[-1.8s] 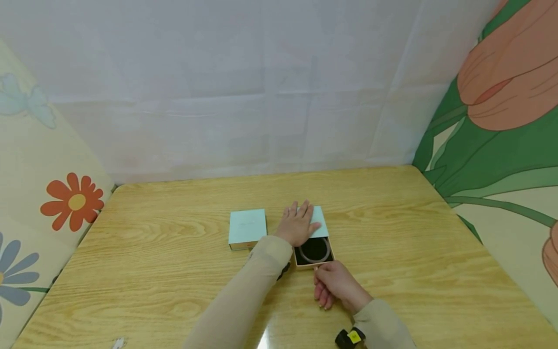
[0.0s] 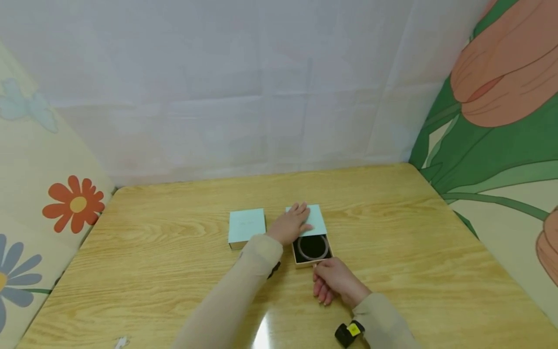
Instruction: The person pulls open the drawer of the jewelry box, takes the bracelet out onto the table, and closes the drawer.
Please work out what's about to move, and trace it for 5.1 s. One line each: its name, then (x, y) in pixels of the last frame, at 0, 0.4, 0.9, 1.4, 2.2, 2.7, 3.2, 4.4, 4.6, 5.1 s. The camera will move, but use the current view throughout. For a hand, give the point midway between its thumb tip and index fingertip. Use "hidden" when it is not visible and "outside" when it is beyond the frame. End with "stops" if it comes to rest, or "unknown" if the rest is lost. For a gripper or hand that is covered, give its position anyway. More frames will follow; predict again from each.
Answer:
pale pink bangle bracelet: (313, 246) (313, 246) (313, 246) (313, 246) (313, 247) (313, 247) (314, 247) (319, 251) (321, 249) (327, 246)
right hand: (316, 278) (316, 278) (315, 278) (317, 262) (312, 262) (314, 258) (319, 263) (326, 252) (328, 249) (336, 242)

